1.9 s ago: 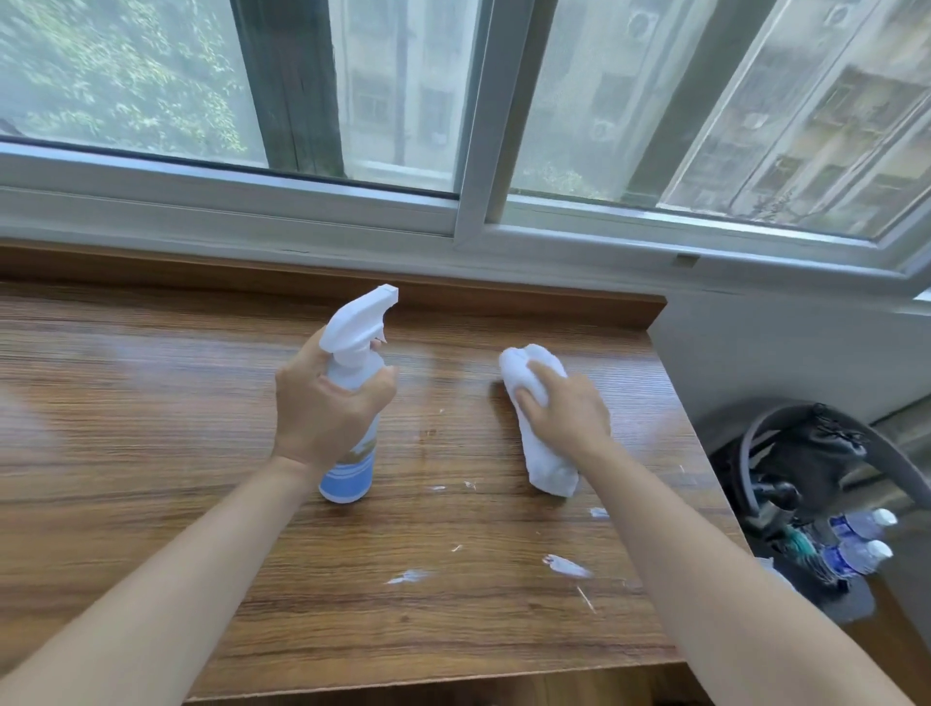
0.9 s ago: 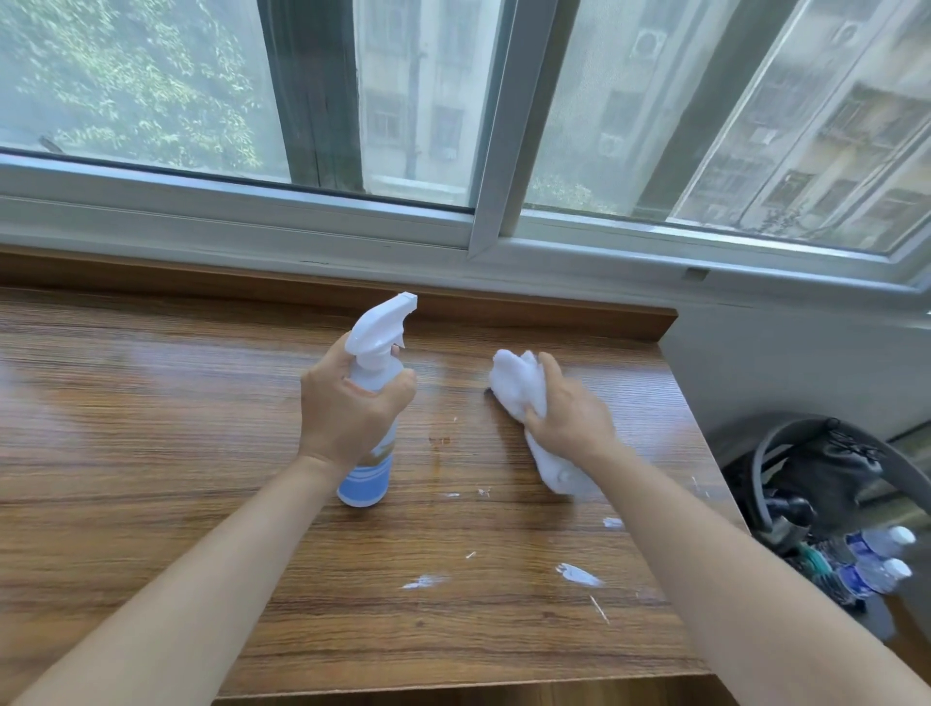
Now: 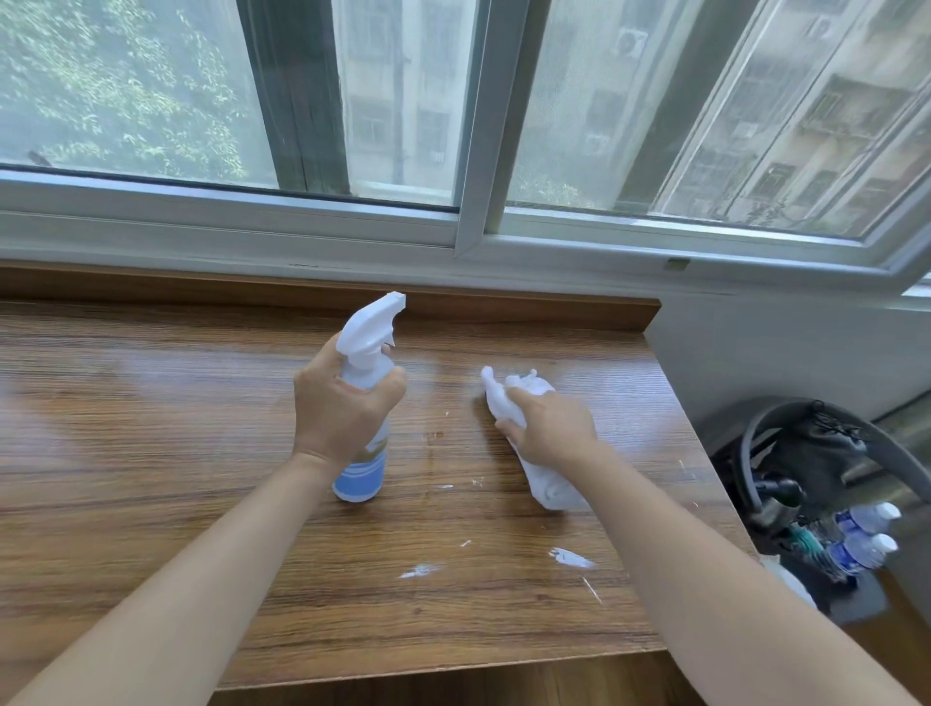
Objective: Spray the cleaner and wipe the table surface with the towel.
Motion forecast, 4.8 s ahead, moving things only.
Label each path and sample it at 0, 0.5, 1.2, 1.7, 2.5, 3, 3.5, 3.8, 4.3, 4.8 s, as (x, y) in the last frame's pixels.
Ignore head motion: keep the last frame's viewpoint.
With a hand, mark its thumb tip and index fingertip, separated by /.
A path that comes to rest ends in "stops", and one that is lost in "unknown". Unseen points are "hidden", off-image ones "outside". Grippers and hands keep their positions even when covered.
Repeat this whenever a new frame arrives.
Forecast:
white spray bottle with blue liquid: (364, 399) (368, 398) (358, 392) (354, 392) (372, 400) (306, 538) (273, 586) (258, 585) (314, 456) (332, 451)
white towel: (531, 440) (493, 440) (457, 460) (478, 472) (498, 491) (563, 501) (542, 526) (530, 539) (486, 503) (468, 519)
left hand: (398, 370)/(387, 341) (397, 371)/(389, 345) (386, 364)/(377, 340) (381, 361)/(373, 340) (408, 378)/(401, 345) (358, 529)/(353, 506) (325, 586)/(331, 557) (313, 572)/(336, 539) (342, 428)/(328, 405) (364, 428)/(346, 387)
right hand: (501, 420)/(508, 393) (478, 420)/(482, 385) (453, 457)/(425, 428) (468, 462)/(441, 437) (473, 467)/(448, 445) (553, 452)/(536, 434) (532, 486)/(522, 478) (512, 495)/(499, 485) (461, 461)/(475, 458) (441, 485)/(446, 458)

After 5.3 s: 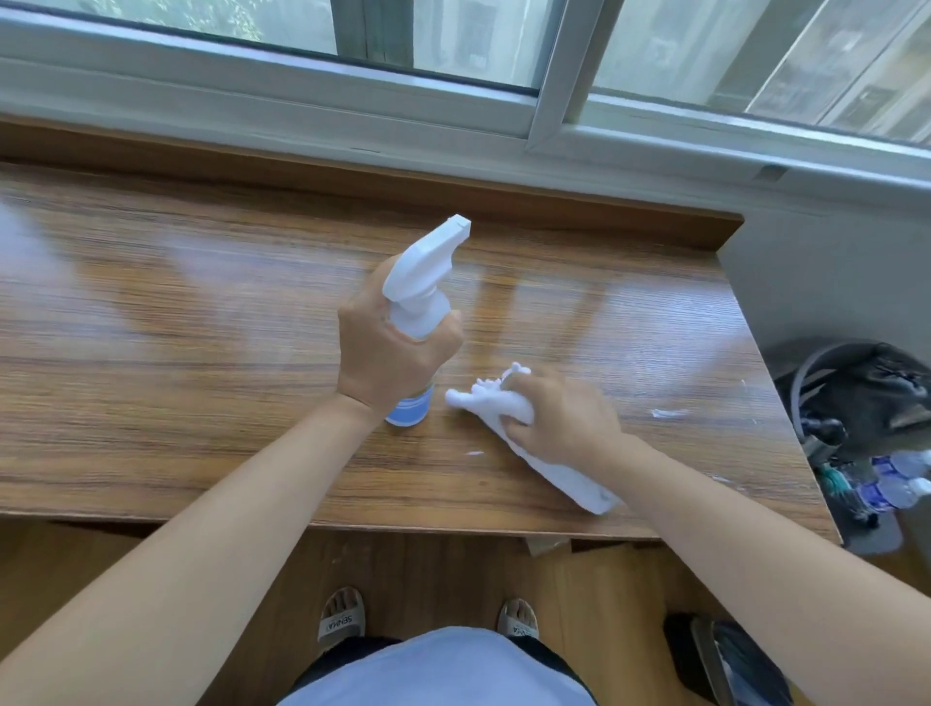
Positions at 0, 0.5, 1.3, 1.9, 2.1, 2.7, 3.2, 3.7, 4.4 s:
white spray bottle with blue liquid: (416, 328) (421, 326) (420, 323) (419, 315) (412, 312) (421, 321) (418, 325) (417, 322) (522, 427)
white towel: (531, 440) (538, 461) (511, 410) (504, 408) (501, 471) (509, 417) (487, 355) (492, 455) (703, 525)
left hand: (446, 304)/(423, 264) (450, 304)/(432, 267) (449, 299)/(434, 268) (448, 294)/(435, 264) (443, 282)/(429, 255) (453, 295)/(432, 259) (448, 308)/(429, 269) (451, 305)/(433, 271) (585, 434)/(595, 409)
right hand: (509, 414)/(502, 393) (514, 442)/(507, 413) (483, 375)/(485, 352) (480, 372)/(486, 362) (470, 453)/(470, 420) (480, 385)/(484, 369) (464, 314)/(473, 313) (461, 415)/(471, 404) (704, 459)/(713, 486)

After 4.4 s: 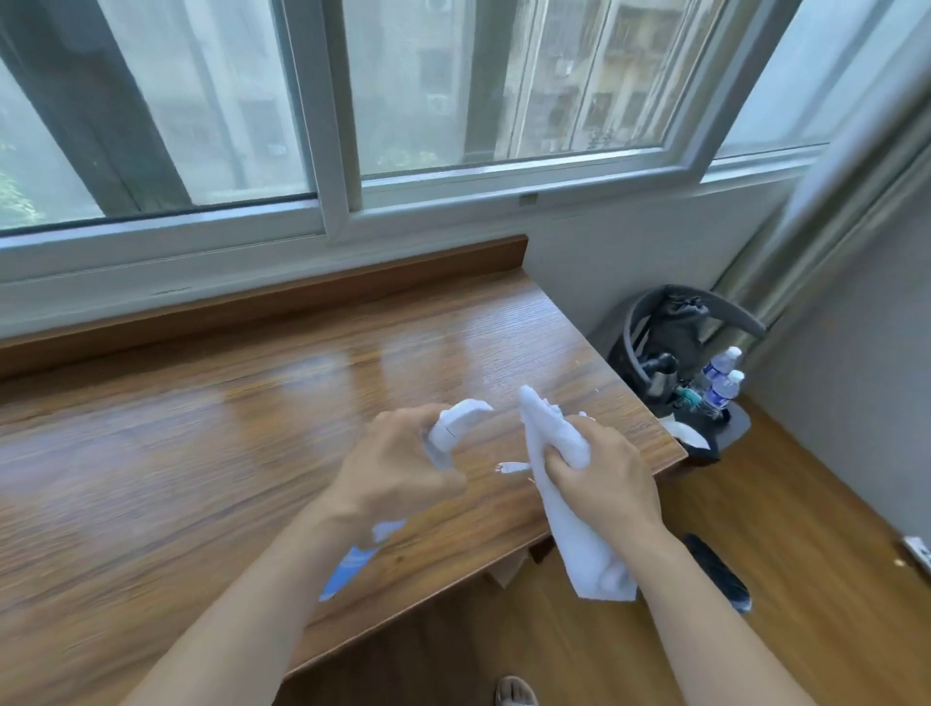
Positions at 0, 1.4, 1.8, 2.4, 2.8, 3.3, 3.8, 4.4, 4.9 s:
white spray bottle with blue liquid: (400, 495) (559, 567) (484, 624) (460, 635) (501, 641) (546, 528) (459, 428) (442, 397) (443, 403)
white towel: (576, 499) (750, 519) (704, 521) (673, 517) (687, 523) (725, 522) (685, 480) (603, 381) (623, 475)
left hand: (452, 475)/(456, 448) (603, 546)/(586, 522) (521, 581)/(526, 544) (490, 585)/(489, 553) (542, 590)/(534, 562) (580, 488)/(569, 477) (480, 399)/(469, 368) (467, 374)/(430, 365) (466, 379)/(431, 369)
right hand: (556, 446)/(570, 464) (734, 465)/(734, 464) (681, 470)/(679, 460) (647, 471)/(649, 468) (658, 475)/(676, 488) (701, 472)/(710, 479) (653, 433)/(648, 424) (578, 350)/(583, 344) (598, 457)/(594, 438)

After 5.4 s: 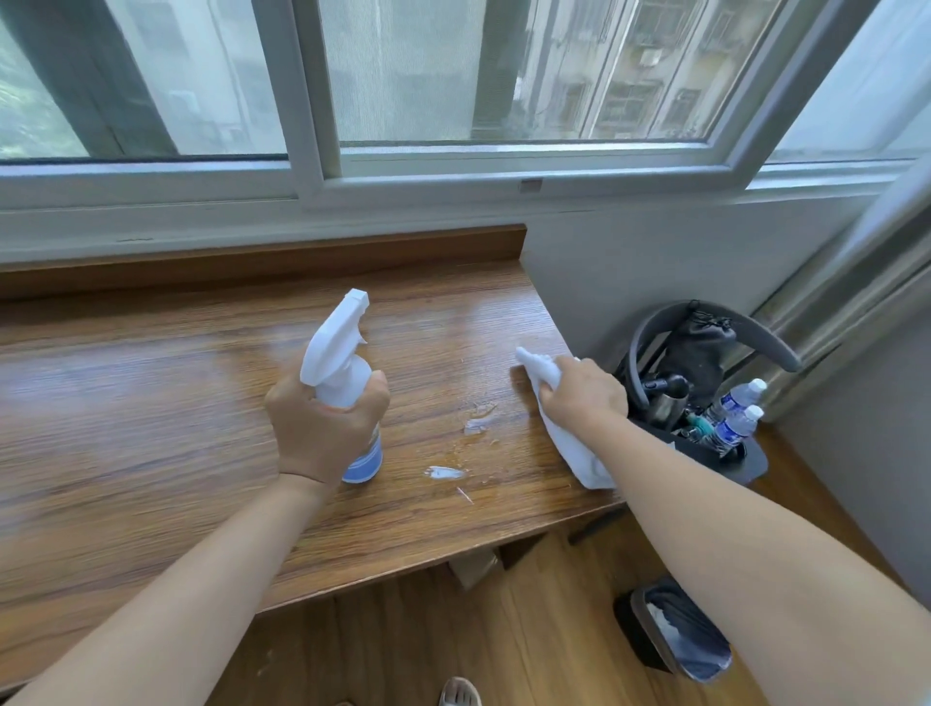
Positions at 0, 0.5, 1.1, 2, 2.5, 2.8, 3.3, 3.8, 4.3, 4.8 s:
white towel: (567, 419) (549, 509) (520, 351) (488, 360) (480, 526) (461, 419) (512, 534) (467, 535) (439, 484) (472, 483)
right hand: (548, 377)/(559, 373) (518, 494)/(519, 465) (495, 328)/(504, 323) (462, 334)/(470, 333) (446, 523)/(438, 494) (432, 386)/(447, 389) (473, 514)/(479, 490) (432, 520)/(431, 493) (398, 448)/(410, 436) (437, 463)/(441, 443)

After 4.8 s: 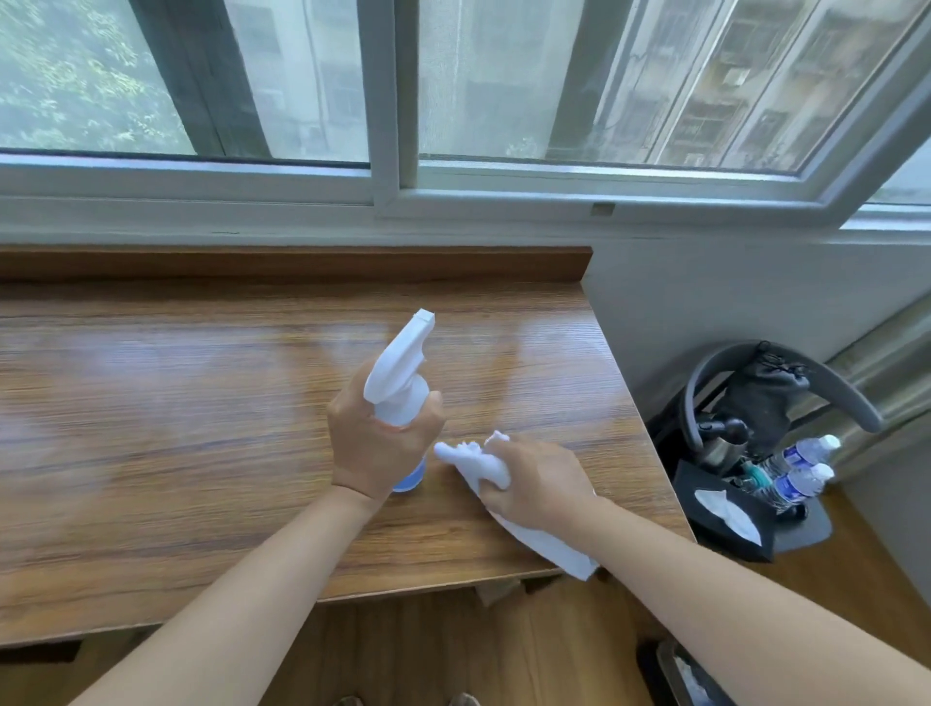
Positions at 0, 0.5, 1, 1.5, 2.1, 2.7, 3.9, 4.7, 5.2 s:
white spray bottle with blue liquid: (402, 405) (411, 403) (420, 401) (439, 342) (461, 310) (468, 302) (454, 217) (452, 229) (452, 229)
white towel: (514, 505) (554, 461) (616, 475) (584, 406) (563, 325) (528, 380) (518, 362) (546, 369) (528, 369)
left hand: (431, 387)/(408, 374) (434, 384)/(418, 360) (436, 384)/(425, 365) (462, 333)/(447, 315) (474, 313)/(460, 297) (482, 296)/(459, 275) (475, 217)/(435, 212) (512, 384)/(549, 349) (511, 412)/(513, 402)
right hand: (482, 480)/(487, 460) (525, 431)/(536, 411) (596, 430)/(607, 430) (567, 383)/(583, 360) (550, 295)/(561, 290) (501, 361)/(496, 340) (525, 386)/(540, 365) (560, 388)/(581, 380) (554, 417)/(540, 408)

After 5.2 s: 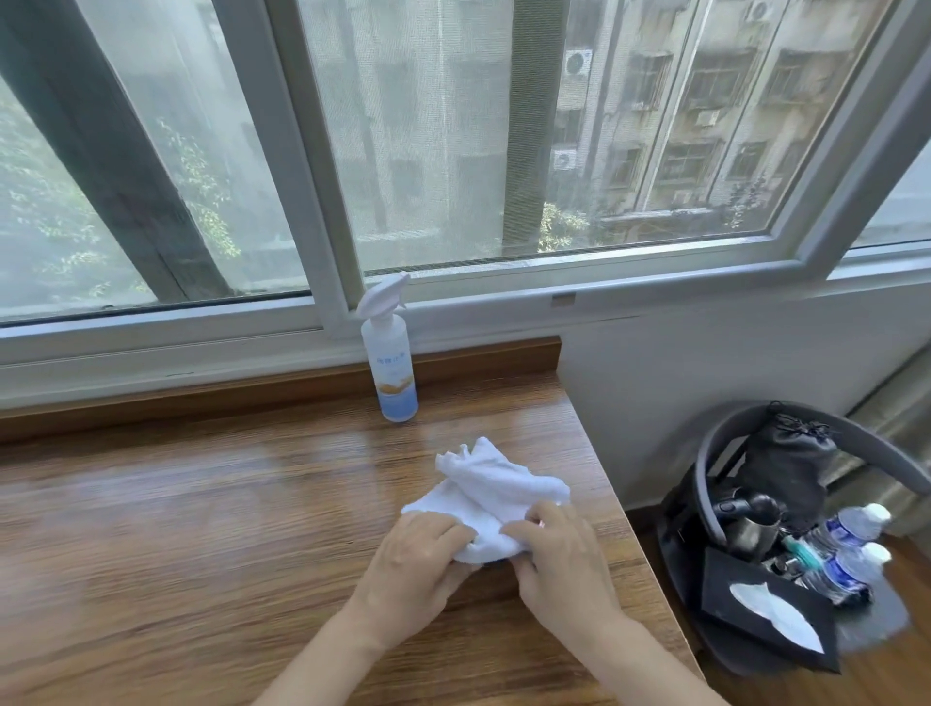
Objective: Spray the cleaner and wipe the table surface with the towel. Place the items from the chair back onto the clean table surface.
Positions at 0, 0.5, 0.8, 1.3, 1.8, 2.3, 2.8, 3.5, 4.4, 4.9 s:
white towel: (487, 504) (507, 412) (514, 342) (522, 444) (503, 499) (498, 505) (519, 422) (514, 412) (517, 420) (517, 420)
left hand: (472, 560)/(472, 550) (443, 378)/(438, 388) (446, 289)/(440, 297) (455, 432)/(448, 428) (449, 452)/(425, 474) (468, 479)/(446, 487) (488, 407)/(461, 403) (516, 426)/(507, 397) (628, 507)/(627, 489) (804, 633)/(802, 610)
right hand: (523, 560)/(505, 552) (549, 360)/(538, 368) (564, 264)/(556, 264) (587, 425)/(561, 415) (545, 450)/(556, 479) (513, 462)/(533, 464) (538, 385)/(552, 384) (524, 422)/(523, 401) (689, 510)/(678, 492) (871, 690)/(860, 673)

